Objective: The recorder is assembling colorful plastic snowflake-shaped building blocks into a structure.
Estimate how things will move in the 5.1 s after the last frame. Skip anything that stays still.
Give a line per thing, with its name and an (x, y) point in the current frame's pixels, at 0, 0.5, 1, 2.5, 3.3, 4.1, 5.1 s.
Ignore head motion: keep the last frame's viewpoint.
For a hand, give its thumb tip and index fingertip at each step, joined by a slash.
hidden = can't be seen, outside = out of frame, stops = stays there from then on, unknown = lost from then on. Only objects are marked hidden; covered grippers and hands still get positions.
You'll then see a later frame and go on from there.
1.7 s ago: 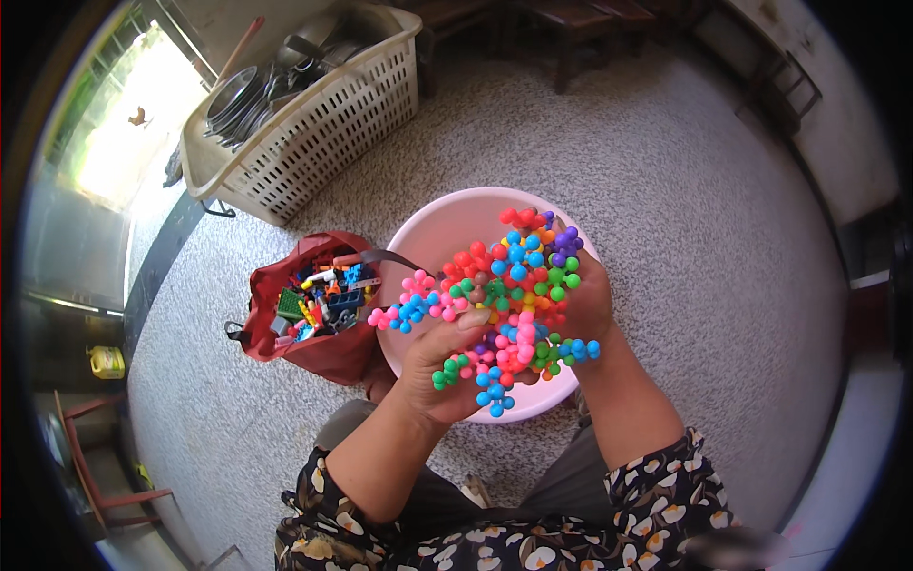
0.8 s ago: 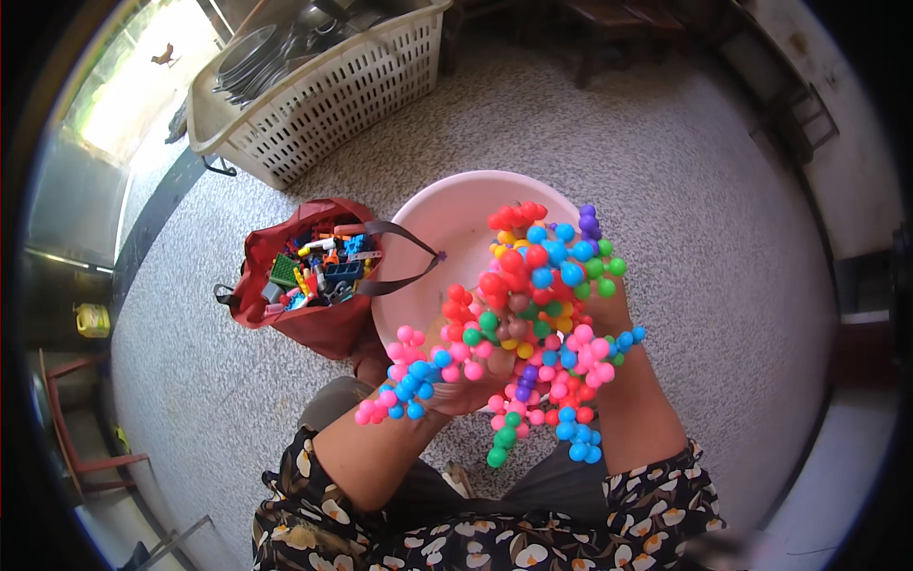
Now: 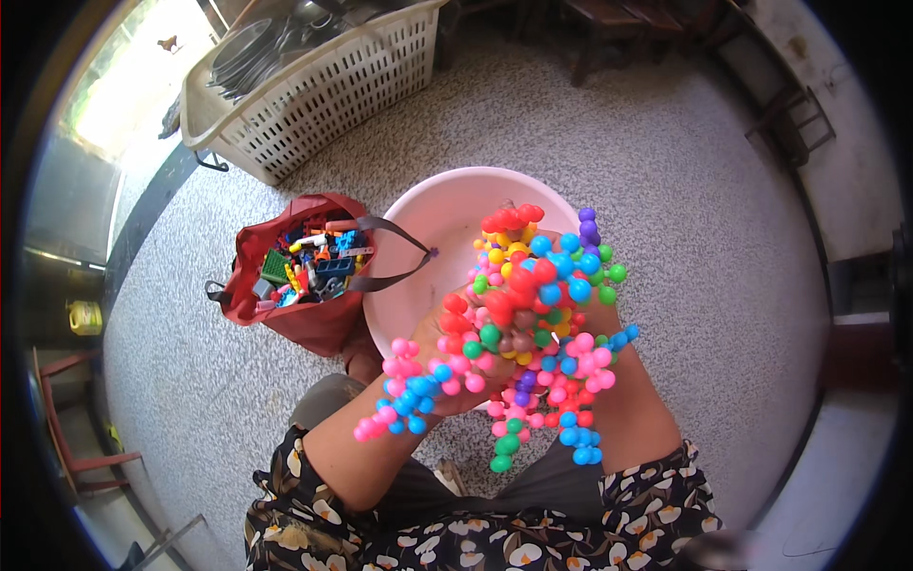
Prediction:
large multicolored snowflake block structure: (514, 328) (523, 319) (507, 305) (513, 298) (514, 293) (496, 289) (497, 285)
small purple, orange and blue block cluster: hidden (665, 243) (696, 304) (597, 338) (593, 323) (536, 323) (544, 322)
left hand: (487, 320)/(521, 300) (495, 321)/(527, 284) (460, 309)/(518, 265) (514, 349)/(498, 237) (516, 362)/(494, 240) (473, 249)/(504, 232) (479, 252)/(503, 231)
right hand: (542, 255)/(527, 238) (676, 215)/(671, 197) (673, 322)/(712, 294) (577, 359)/(620, 328) (584, 337)/(608, 290) (556, 347)/(559, 309) (553, 334)/(565, 309)

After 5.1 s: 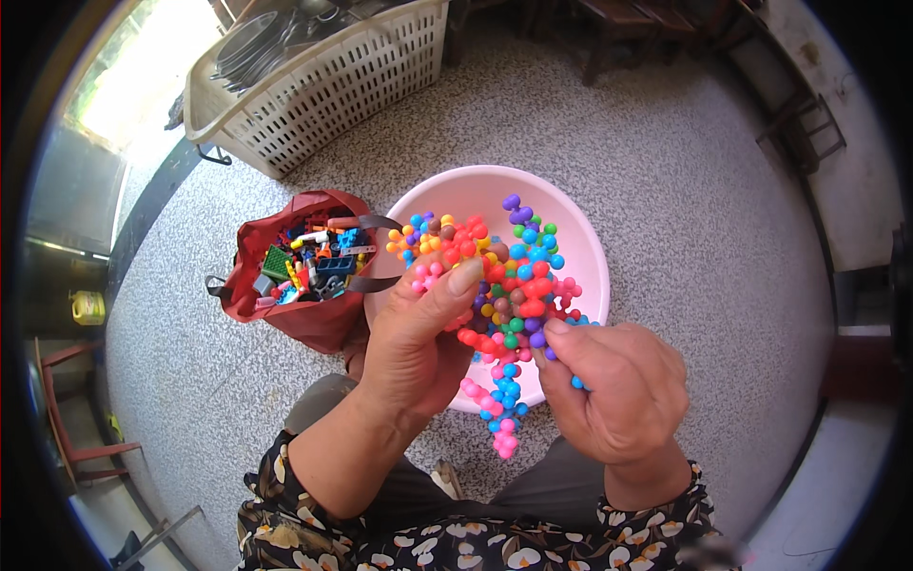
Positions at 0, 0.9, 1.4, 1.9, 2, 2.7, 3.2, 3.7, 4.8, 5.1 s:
small purple, orange and blue block cluster: (542, 340) (539, 340) (532, 335) (527, 328) (529, 326) (532, 323) (537, 327) (538, 321) (548, 308) (560, 306)
left hand: (475, 266)/(502, 241) (502, 283)/(503, 259) (490, 278)/(504, 254) (489, 284)/(500, 257) (491, 280)/(503, 258) (496, 284)/(505, 257) (502, 292)/(517, 265) (502, 286)/(517, 258) (488, 274)/(502, 248) (479, 271)/(493, 247)
right hand: (552, 351)/(565, 329) (558, 356)/(561, 324) (557, 352)/(555, 318) (553, 343)/(551, 322) (554, 344)/(554, 319) (566, 342)/(559, 313) (565, 343)/(561, 321) (570, 341)/(561, 312) (559, 323)/(562, 297) (557, 320)/(569, 294)

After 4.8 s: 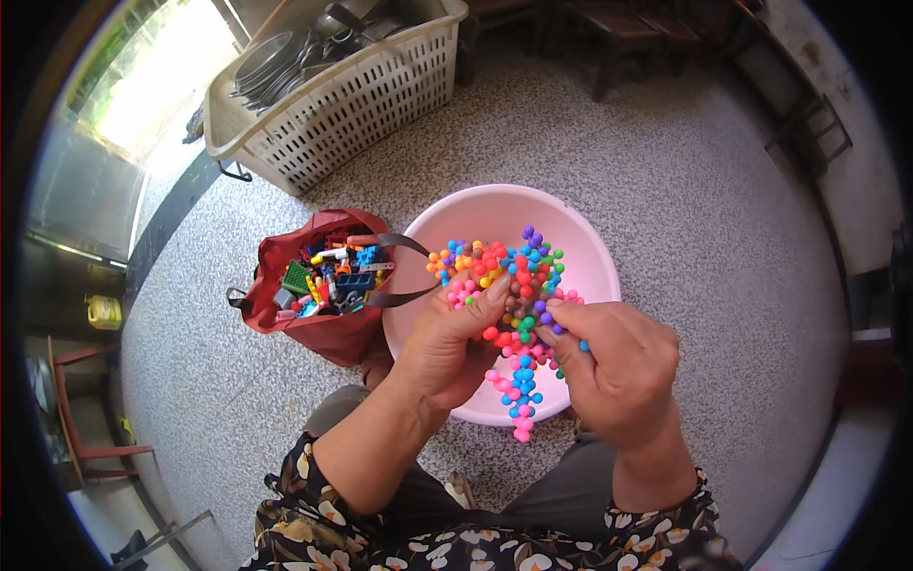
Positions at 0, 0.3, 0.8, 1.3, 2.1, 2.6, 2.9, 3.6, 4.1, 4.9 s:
large multicolored snowflake block structure: (506, 303) (499, 301) (496, 306) (481, 308) (481, 333) (481, 352) (483, 350) (504, 357) (501, 346) (505, 337)
small purple, orange and blue block cluster: (552, 320) (563, 318) (572, 306) hidden hidden hidden hidden hidden hidden hidden
small blue, red and brown block cluster: hidden hidden hidden (570, 287) (622, 282) (609, 266) (610, 272) (650, 260) (649, 278) (630, 336)
left hand: (497, 288)/(511, 264) (488, 286)/(502, 264) (502, 295)/(505, 264) (476, 287)/(484, 253) unknown
right hand: (564, 334)/(565, 310) (561, 331)/(571, 307) (572, 308)/(562, 283) (563, 323)/(565, 300) (612, 310)/(610, 291) (602, 295)/(608, 273) (595, 300)/(600, 279) (654, 296)/(654, 243) (677, 291)/(656, 245) (620, 351)/(621, 314)

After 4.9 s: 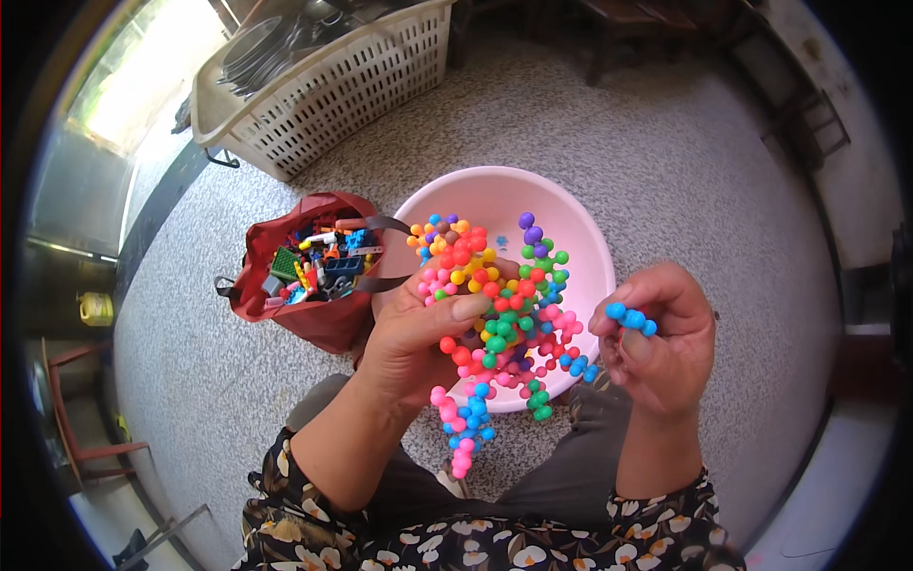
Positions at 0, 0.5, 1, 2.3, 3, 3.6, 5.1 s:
large multicolored snowflake block structure: (498, 323) (502, 319) (498, 271) (472, 258) (469, 254) (478, 258) (479, 256)
small blue, red and brown block cluster: (631, 321) (660, 248) (623, 233) (530, 226) (524, 225) (526, 229) (527, 233)
left hand: (475, 298)/(510, 261) (481, 300)/(500, 257) (481, 246)/(502, 201) (456, 221)/(479, 189) (457, 215)/(477, 195) (465, 219)/(483, 195) (449, 222)/(476, 199)
right hand: (619, 338)/(620, 298) (670, 248)/(664, 228) (622, 248)/(625, 216) (530, 238)/(534, 222) (522, 235)/(524, 222) (524, 233)/(527, 227) (546, 219)/(528, 214)

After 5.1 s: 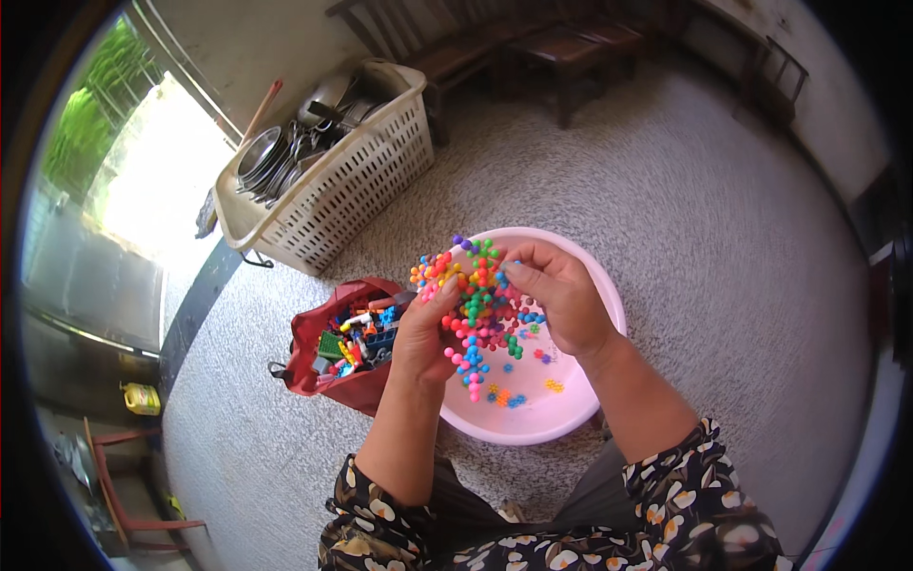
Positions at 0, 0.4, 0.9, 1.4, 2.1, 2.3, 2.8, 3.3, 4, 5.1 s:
large multicolored snowflake block structure: (475, 303) (483, 307) (488, 314) (492, 315) (496, 316) (485, 314) (502, 301) (503, 299) (502, 307) (424, 301)
small blue, red and brown block cluster: (504, 278) hidden hidden hidden hidden (538, 277) (559, 266) (570, 274) hidden (548, 293)
left hand: (450, 284)/(467, 263) (454, 288)/(473, 276) (456, 279)/(478, 272) (470, 280)/(486, 278) (461, 288)/(484, 284) (450, 284)/(477, 291) (448, 277)/(490, 284) (493, 298)/(492, 280) (471, 295)/(484, 283) (383, 284)/(455, 251)
right hand: (513, 265)/(502, 265) (527, 254)/(511, 253) (518, 278)/(499, 267) (518, 287)/(498, 278) (522, 279)/(510, 271) (511, 274)/(502, 263) (531, 261)/(527, 247) (539, 262)/(527, 252) (554, 254)/(538, 247) (516, 288)/(505, 276)

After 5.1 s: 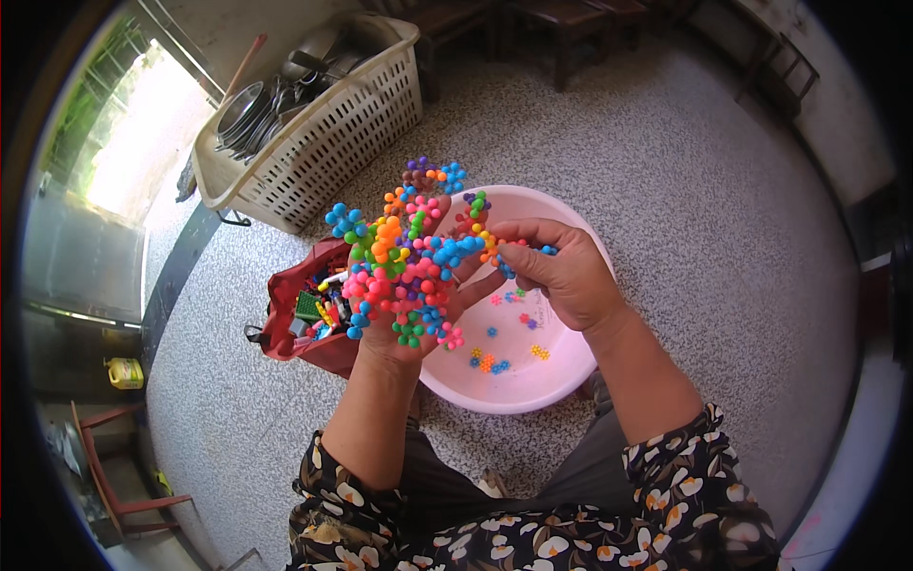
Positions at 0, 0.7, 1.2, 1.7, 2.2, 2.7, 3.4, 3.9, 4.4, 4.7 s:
large multicolored snowflake block structure: (404, 257) (379, 243) (378, 245) (380, 245) (371, 246) (376, 245) (379, 245) (385, 239) (435, 244) (453, 249)
small blue, red and brown block cluster: (544, 253) (529, 230) (540, 231) (545, 232) (531, 237) (554, 240) (548, 228) (540, 223) (558, 239) (558, 258)
left hand: (359, 237)/(441, 202) (345, 233)/(405, 198) (347, 239)/(405, 202) (329, 234)/(402, 204) (340, 231)/(402, 196) (349, 233)/(405, 196) (353, 238)/(413, 200) (350, 228)/(408, 192) (394, 222)/(441, 212) (410, 221)/(458, 215)
right hand: (509, 245)/(495, 232) (535, 228)/(521, 214) (547, 208)/(534, 211) (551, 207)/(532, 204) (537, 229)/(521, 220) (561, 215)/(539, 204) (558, 218)/(538, 203) (542, 211)/(530, 216) (558, 233)/(549, 242) (568, 244)/(557, 261)

